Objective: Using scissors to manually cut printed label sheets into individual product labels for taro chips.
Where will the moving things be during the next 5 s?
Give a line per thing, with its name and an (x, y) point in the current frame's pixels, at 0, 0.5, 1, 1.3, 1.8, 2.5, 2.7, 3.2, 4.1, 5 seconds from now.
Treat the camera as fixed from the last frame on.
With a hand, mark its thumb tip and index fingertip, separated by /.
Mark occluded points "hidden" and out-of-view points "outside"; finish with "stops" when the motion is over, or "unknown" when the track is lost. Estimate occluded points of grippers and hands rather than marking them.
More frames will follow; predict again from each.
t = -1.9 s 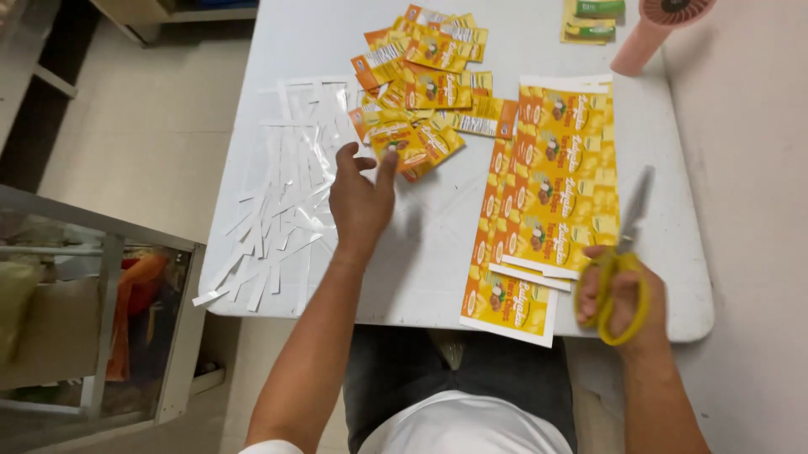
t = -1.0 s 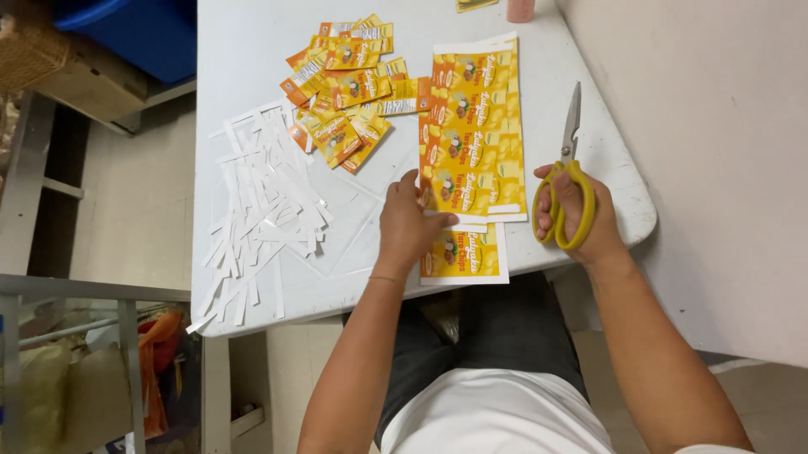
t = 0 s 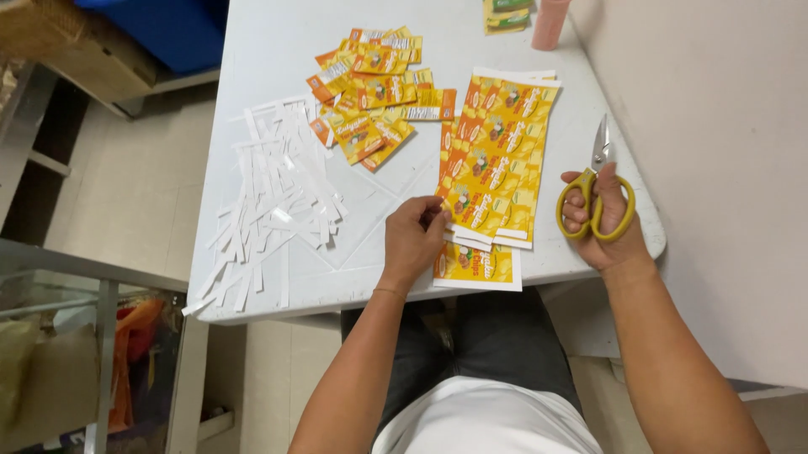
yellow-handled scissors: (597, 180) (593, 178) (593, 179) (590, 181) (531, 238) (398, 276) (384, 304) (359, 292) stops
yellow taro chips label strip: (497, 156) (490, 151) (460, 144) (437, 158) (422, 249) (291, 275) (230, 290) (206, 308) stops
left hand: (446, 215)/(440, 203) (478, 213)/(420, 169) (435, 203)/(409, 179) (387, 226)/(383, 217) (338, 315)/(342, 304) (288, 293)/(305, 284) (242, 299)/(258, 294) (229, 318)/(229, 303) stops
right hand: (614, 161)/(565, 174) (609, 159)/(564, 176) (607, 162)/(564, 177) (603, 169)/(563, 181) (509, 222)/(504, 213) (374, 259)/(376, 250) (383, 323)/(374, 301) (351, 315)/(354, 297) stops

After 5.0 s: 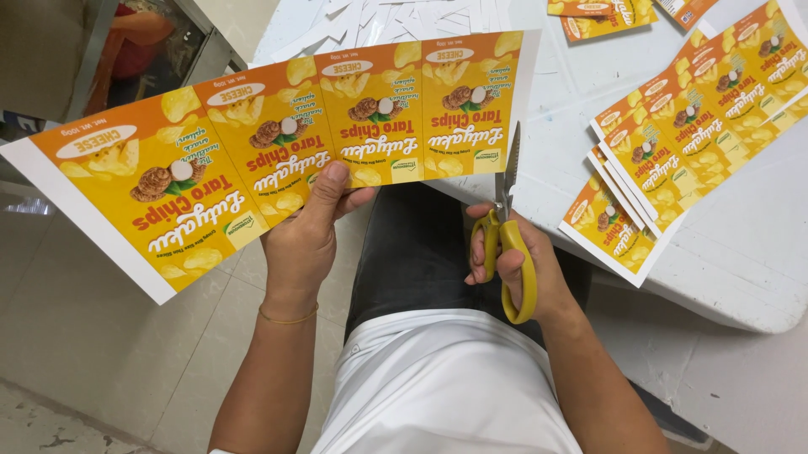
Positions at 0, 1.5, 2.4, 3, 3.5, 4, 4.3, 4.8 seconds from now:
yellow taro chips label strip: (316, 134) (312, 137) (312, 136) (313, 136) (309, 138) (310, 138) (311, 137) (341, 158)
left hand: (335, 171)/(318, 134) (334, 176)/(313, 137) (331, 178)/(315, 141) (331, 176)/(315, 139) (333, 177)/(317, 141) (334, 178)/(318, 142) (332, 175)/(320, 141) (356, 191)/(344, 158)
right hand: (516, 261)/(466, 214) (510, 259)/(464, 215) (511, 261)/(465, 215) (506, 261)/(465, 216) (496, 265)/(467, 223) (491, 265)/(469, 223) (489, 266)/(470, 225) (516, 260)/(478, 224)

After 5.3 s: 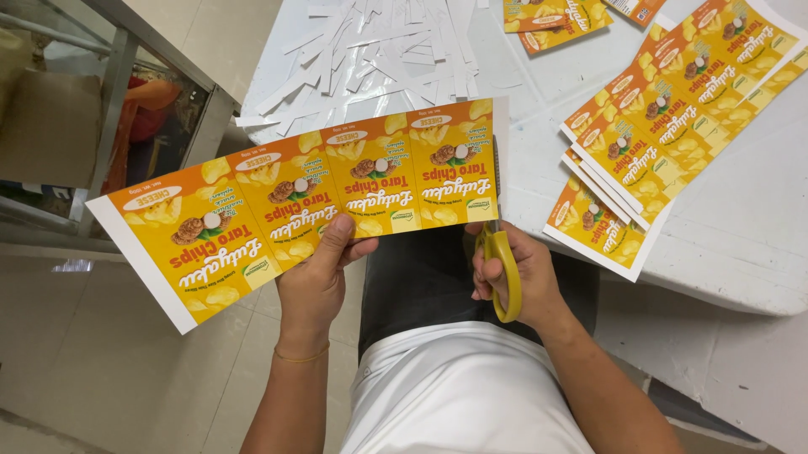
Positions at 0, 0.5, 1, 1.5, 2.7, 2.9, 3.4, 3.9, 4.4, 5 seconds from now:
yellow-handled scissors: (499, 240) (508, 245) (507, 248) (508, 231) (501, 173) (538, 138) (552, 106) (549, 101) (548, 107) (543, 109)
yellow taro chips label strip: (322, 190) (329, 201) (331, 205) (323, 204) (286, 39) outside outside outside (424, 0) (422, 5)
left hand: (337, 221)/(329, 190) (346, 228)/(338, 198) (345, 233)/(338, 200) (338, 231)/(332, 198) (320, 61)/(323, 59) (407, 14)/(412, 24) (458, 28)/(457, 39) (453, 37)/(453, 43) (453, 41)/(452, 44) (454, 45)/(452, 48)
right hand: (485, 269)/(466, 236) (493, 257)/(477, 252) (483, 256)/(480, 253) (475, 232)/(475, 233) (512, 189)/(472, 205) (553, 158)/(493, 156) (570, 131)/(498, 116) (569, 127)/(497, 113) (568, 135)/(495, 118) (556, 141)/(494, 125)

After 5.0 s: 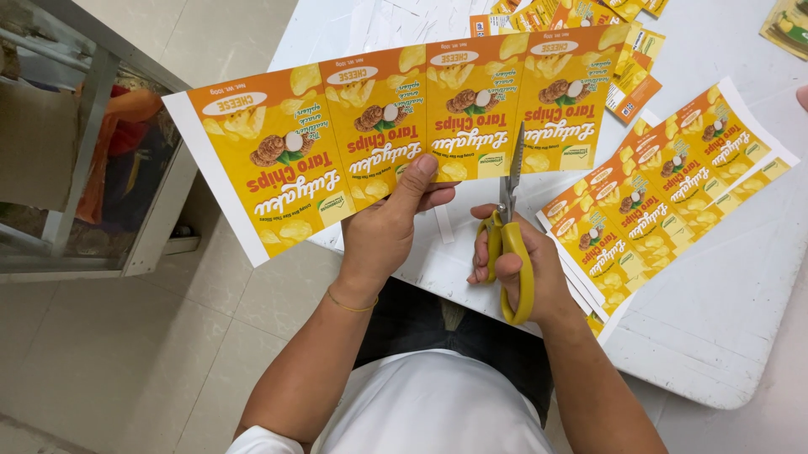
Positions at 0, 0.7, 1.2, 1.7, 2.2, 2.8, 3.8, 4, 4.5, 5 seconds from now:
yellow-handled scissors: (509, 223) (508, 224) (509, 228) (521, 231) (518, 227) (527, 247) (528, 248) (532, 241) (540, 204) (550, 221)
yellow taro chips label strip: (407, 124) (405, 124) (408, 128) (428, 159) (425, 157) (435, 176) (431, 185) (424, 187) (400, 188) (403, 197)
left hand: (429, 166)/(433, 156) (426, 162)/(431, 151) (430, 160)/(438, 158) (445, 185)/(448, 178) (444, 184)/(450, 179) (450, 202)/(454, 195) (449, 209)/(455, 203) (451, 208)/(456, 209) (453, 215)/(449, 212) (410, 222)/(412, 226)
right hand: (508, 269)/(470, 218) (499, 267)/(475, 223) (499, 270)/(475, 229) (517, 267)/(479, 228) (504, 267)/(479, 228) (528, 268)/(489, 267) (527, 264)/(493, 270) (527, 259)/(496, 266) (493, 223)/(510, 236) (500, 247)/(516, 217)

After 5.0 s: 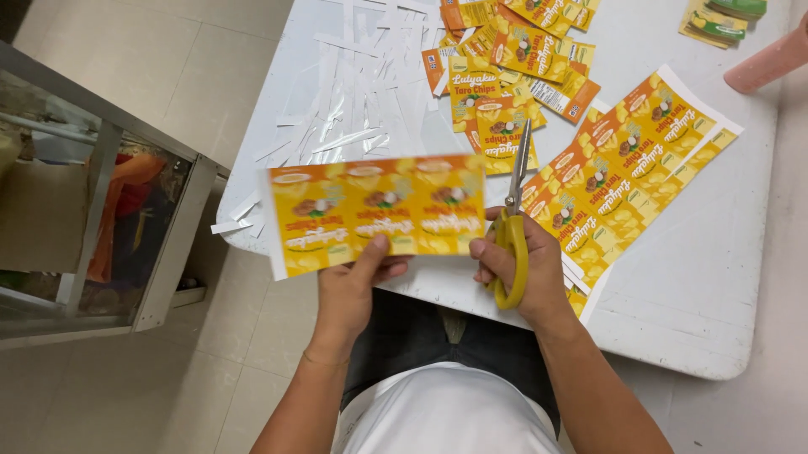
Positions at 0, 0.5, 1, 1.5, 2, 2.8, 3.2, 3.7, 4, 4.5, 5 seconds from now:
yellow-handled scissors: (513, 217) (460, 289) (465, 261) (465, 259) (467, 258) (472, 256) (475, 252) (474, 252) (483, 252) stops
yellow taro chips label strip: (375, 212) (367, 144) (404, 164) (404, 166) (405, 167) (417, 171) (421, 173) (422, 172) (436, 193) (435, 192) (430, 201)
left hand: (383, 232)/(388, 238) (390, 184)/(409, 190) (418, 203)/(436, 212) (423, 202)/(440, 211) (424, 205)/(440, 213) (431, 208)/(448, 219) (437, 205)/(453, 220) (438, 208)/(450, 213) (442, 230)/(436, 215) (441, 236)/(434, 217) (440, 240)/(434, 225)
right hand: (471, 247)/(483, 219) (467, 333)/(428, 281) (468, 298)/(435, 258) (467, 293)/(434, 256) (462, 293)/(438, 258) (470, 287)/(441, 265) (471, 288)/(449, 269) (466, 291)/(449, 272) (484, 282)/(451, 276) (473, 290)/(459, 289) (483, 279)/(458, 284)

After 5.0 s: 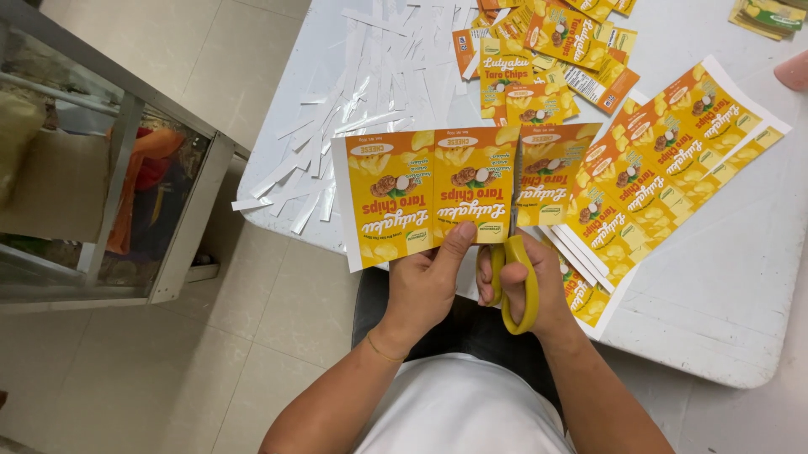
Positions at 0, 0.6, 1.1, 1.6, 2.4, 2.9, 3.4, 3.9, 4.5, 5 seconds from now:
yellow-handled scissors: (514, 240) (509, 220) (525, 216) (554, 230) (486, 269) (486, 263) (486, 263) (485, 263) (486, 261) (493, 259)
yellow taro chips label strip: (461, 188) (422, 184) (436, 208) (437, 164) (466, 146) (472, 152) (473, 154) (474, 155) (475, 156) (487, 174)
left hand: (469, 229)/(462, 213) (463, 217)/(461, 207) (448, 250)/(439, 242) (425, 203)/(428, 200) (456, 188)/(456, 189) (462, 200)/(463, 212) (463, 202)/(464, 213) (464, 201)/(465, 213) (465, 199)/(464, 208) (474, 212)/(471, 218)
right hand: (514, 271)/(483, 275) (496, 245)/(477, 249) (481, 245)/(497, 238) (554, 260)/(516, 224) (487, 303)/(455, 262) (486, 297)/(458, 283) (486, 295)/(463, 288) (480, 300)/(458, 274) (476, 299)/(461, 269) (490, 292)/(467, 292)

